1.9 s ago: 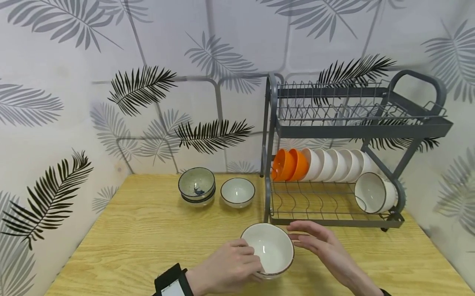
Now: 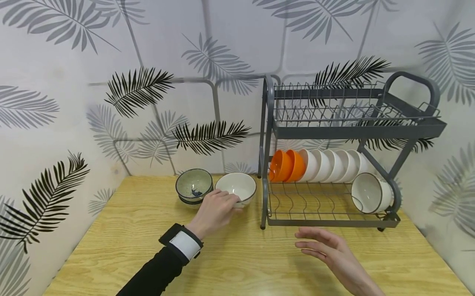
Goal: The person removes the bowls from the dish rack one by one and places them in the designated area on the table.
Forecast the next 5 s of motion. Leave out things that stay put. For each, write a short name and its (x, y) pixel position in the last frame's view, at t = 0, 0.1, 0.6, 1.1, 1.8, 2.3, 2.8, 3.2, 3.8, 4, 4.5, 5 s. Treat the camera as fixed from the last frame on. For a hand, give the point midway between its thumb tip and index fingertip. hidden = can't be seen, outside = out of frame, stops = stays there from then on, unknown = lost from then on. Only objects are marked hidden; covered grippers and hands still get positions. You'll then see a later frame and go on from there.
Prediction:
right hand: (299, 228) (299, 228) (298, 228) (298, 229) (297, 229) (297, 230) (298, 230) (298, 230) (301, 228) (302, 225) (314, 214) (348, 198)

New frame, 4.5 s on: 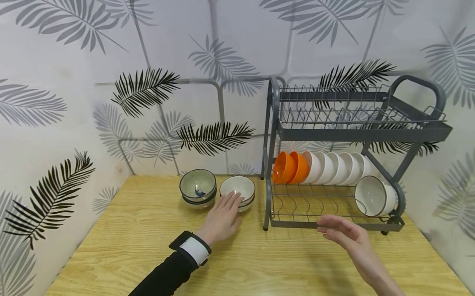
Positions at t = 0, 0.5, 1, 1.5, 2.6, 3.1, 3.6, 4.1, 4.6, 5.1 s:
white bowl with brown rim: (376, 197) (376, 197) (376, 197) (371, 195) (369, 195) (366, 193) (370, 193) (353, 201) (336, 209) (321, 220)
left hand: (243, 202) (242, 206) (243, 212) (244, 215) (241, 215) unknown
right hand: (318, 216) (352, 200) (362, 194) (365, 185) (368, 181) (363, 179) (374, 176) (364, 185) (341, 191) (322, 199)

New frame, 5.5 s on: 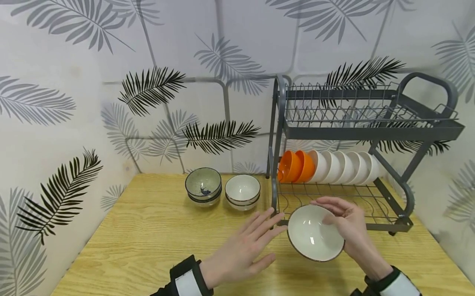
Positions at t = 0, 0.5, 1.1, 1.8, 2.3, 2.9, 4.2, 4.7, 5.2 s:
white bowl with brown rim: (316, 233) (306, 245) (299, 248) (294, 251) (291, 246) (275, 233) (252, 211) (248, 207) (244, 203)
left hand: (279, 233) (288, 249) (289, 261) (291, 270) (289, 266) (277, 252) (258, 229) (254, 225) (250, 220)
right hand: (313, 205) (299, 212) (295, 216) (292, 218) (294, 216) (294, 210) (304, 224) stops

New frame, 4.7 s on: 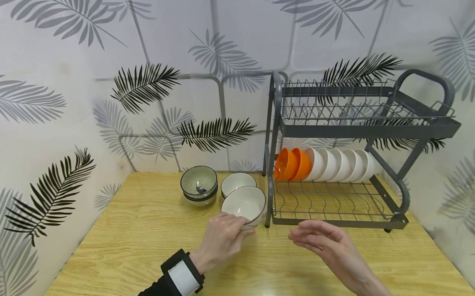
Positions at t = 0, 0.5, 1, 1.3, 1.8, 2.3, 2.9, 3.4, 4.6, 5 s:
white bowl with brown rim: (244, 206) (240, 202) (238, 199) (238, 198) (239, 198) (239, 197) (240, 196) (240, 196) (237, 182) (236, 182)
left hand: (250, 224) (246, 219) (245, 215) (245, 214) (244, 214) (245, 212) (246, 211) (247, 210) (244, 195) (243, 195)

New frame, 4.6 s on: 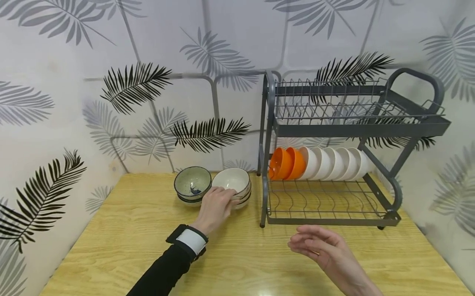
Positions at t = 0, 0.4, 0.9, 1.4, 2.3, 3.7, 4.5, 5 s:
orange bowl: (281, 164) (281, 164) (281, 164) (281, 164) (281, 164) (275, 159) (287, 172) (279, 209)
left hand: (238, 195) (238, 195) (238, 196) (244, 204) (243, 209) (240, 206) (239, 204) (255, 221)
right hand: (298, 226) (298, 226) (296, 225) (301, 209) (274, 158) (273, 147) (296, 153) (287, 181)

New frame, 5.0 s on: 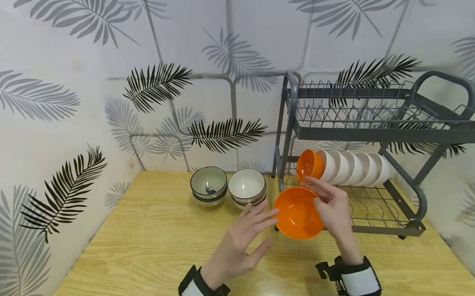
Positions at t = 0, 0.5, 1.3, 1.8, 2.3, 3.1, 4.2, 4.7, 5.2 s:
orange bowl: (299, 213) (284, 232) (274, 231) (249, 226) (219, 224) (197, 229) (191, 227) stops
left hand: (274, 223) (286, 250) (274, 252) (256, 243) (228, 234) (206, 231) (206, 237) (213, 227) (217, 215)
right hand: (305, 184) (286, 201) (278, 198) (280, 197) unknown

